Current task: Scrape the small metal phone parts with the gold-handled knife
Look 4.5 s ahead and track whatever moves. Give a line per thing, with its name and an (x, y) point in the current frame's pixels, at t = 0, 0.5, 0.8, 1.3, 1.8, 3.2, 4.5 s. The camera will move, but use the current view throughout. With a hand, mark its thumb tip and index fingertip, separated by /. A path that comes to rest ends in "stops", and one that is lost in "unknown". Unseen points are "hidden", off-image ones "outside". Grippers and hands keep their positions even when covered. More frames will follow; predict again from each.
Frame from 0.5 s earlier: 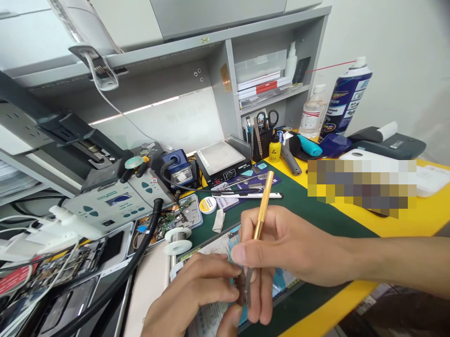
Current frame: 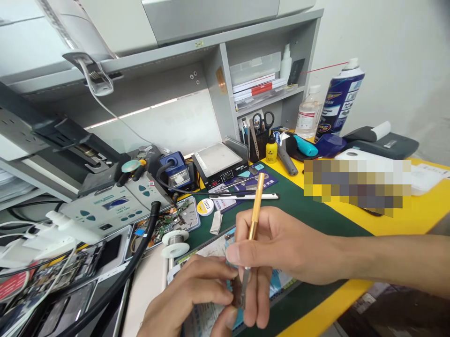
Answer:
gold-handled knife: (252, 236) (253, 232) (277, 241) (251, 233) (254, 238) (285, 272) (280, 291)
small metal phone part: hidden (231, 286) (220, 278) (210, 272) (218, 280) (203, 276) (207, 276)
right hand: (227, 258)/(242, 257) (223, 259)/(241, 254) (232, 264)/(240, 282) (221, 277)/(236, 272) (226, 276)/(244, 282) (235, 267)/(220, 274) (238, 276)/(214, 300)

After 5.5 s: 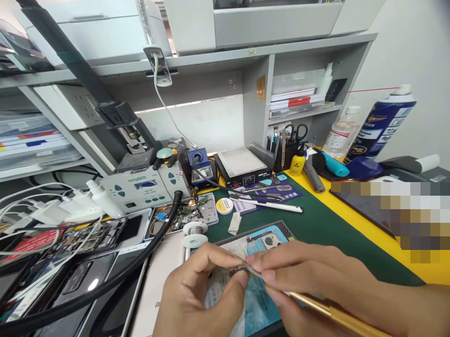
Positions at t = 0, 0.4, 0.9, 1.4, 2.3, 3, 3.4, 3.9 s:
gold-handled knife: (327, 311) (324, 315) (326, 318) (327, 317) (325, 321) (325, 322) (335, 264) (331, 265)
small metal phone part: (238, 270) (238, 270) (239, 269) (240, 270) (244, 276) stops
left hand: (246, 273)/(241, 273) (246, 274)/(243, 274) (241, 273)/(241, 274) (241, 274)/(242, 273) (241, 284)/(248, 279) stops
right hand: (279, 281)/(268, 295) (279, 281)/(265, 296) (281, 280)/(264, 294) (281, 283)/(271, 294) (282, 289)/(273, 298) (287, 291)/(277, 309) (274, 270)/(272, 272) (274, 274)/(270, 274)

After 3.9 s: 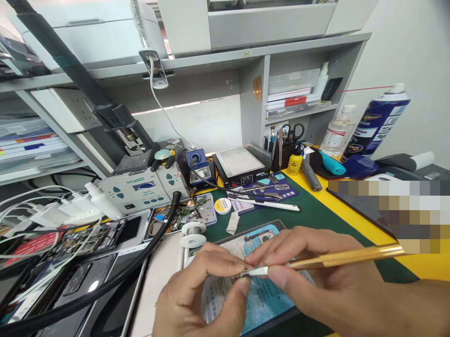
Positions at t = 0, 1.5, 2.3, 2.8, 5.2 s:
gold-handled knife: (323, 261) (313, 253) (311, 208) (304, 197) (300, 166)
small metal phone part: (240, 275) (241, 277) (228, 264) (240, 262) (238, 266)
left hand: (239, 281)/(244, 279) (239, 282)/(246, 278) (236, 268)/(233, 269) (249, 271)/(248, 265) (138, 189)/(129, 175)
right hand: (270, 271)/(265, 272) (268, 262)/(265, 267) (270, 212)/(274, 220) (270, 204)/(275, 206) (272, 173)/(264, 168)

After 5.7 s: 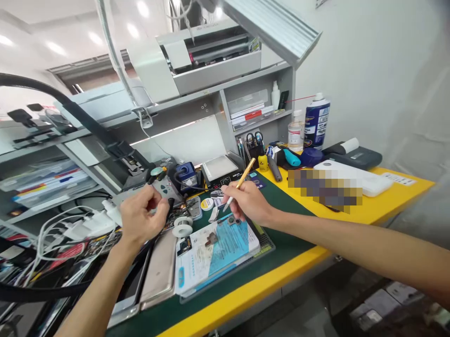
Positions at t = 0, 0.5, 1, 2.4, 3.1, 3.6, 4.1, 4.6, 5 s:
left hand: (171, 195)/(164, 190) (195, 232)/(199, 229) (210, 240)/(212, 228) (205, 241)/(209, 241) (206, 244)/(212, 244) stops
right hand: (221, 187)/(225, 203) (219, 194)/(226, 211) (218, 196)/(225, 214) (219, 193)/(227, 210) stops

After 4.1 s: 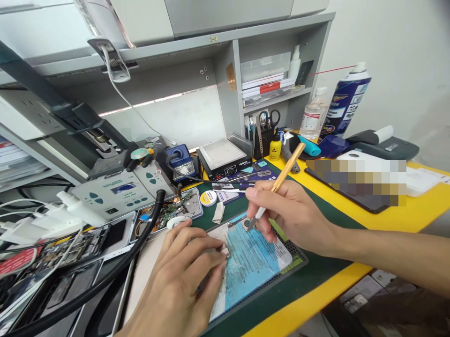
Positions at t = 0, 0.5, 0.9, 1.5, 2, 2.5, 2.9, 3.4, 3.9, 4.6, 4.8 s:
gold-handled knife: (276, 186) (277, 186) (277, 185) (278, 180) (277, 173) (283, 200) (278, 213) (276, 214) (275, 214) (276, 215) (284, 216)
left hand: (220, 262)/(228, 262) (219, 262)/(230, 261) (219, 264)/(231, 262) (220, 262)/(231, 260) (221, 262)/(230, 259) (222, 261)/(230, 257) (222, 262)/(228, 257) (221, 261)/(228, 257) (221, 264)/(227, 259) (221, 262)/(229, 253) (218, 260)/(228, 250)
right hand: (244, 191)/(254, 220) (246, 190)/(256, 220) (245, 190)/(256, 219) (247, 180)/(255, 208) (246, 171)/(252, 198) (260, 220)/(249, 211) (265, 234)/(248, 213) (264, 233)/(250, 217) (264, 232)/(250, 215) (264, 235)/(249, 216) (252, 232)/(242, 220)

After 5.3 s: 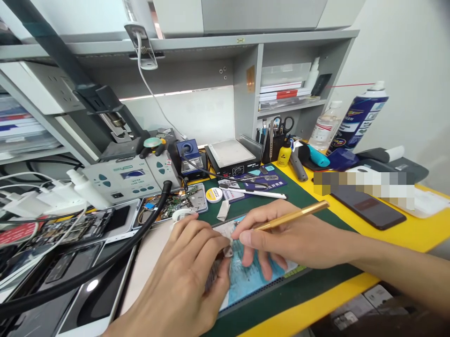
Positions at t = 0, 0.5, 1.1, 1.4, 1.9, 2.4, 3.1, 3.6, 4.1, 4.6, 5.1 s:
gold-handled knife: (280, 221) (273, 224) (272, 228) (271, 230) (272, 229) (274, 229) (272, 231) (270, 226) (267, 220) stops
left hand: (224, 256)/(234, 253) (223, 258)/(231, 246) (225, 257)/(233, 244) (226, 257)/(234, 242) (223, 259)/(233, 241) (222, 259)/(233, 242) (222, 259)/(234, 242) (222, 259)/(234, 239) (221, 259)/(233, 236) stops
right hand: (237, 242)/(234, 249) (238, 250)/(245, 243) (240, 249)/(244, 250) (241, 252)/(244, 251) (244, 253)/(244, 253) (245, 255)/(244, 255) (240, 252)/(237, 256) (238, 246)/(239, 249) (243, 246)/(243, 240) (242, 245)/(241, 241) (240, 238)/(241, 236)

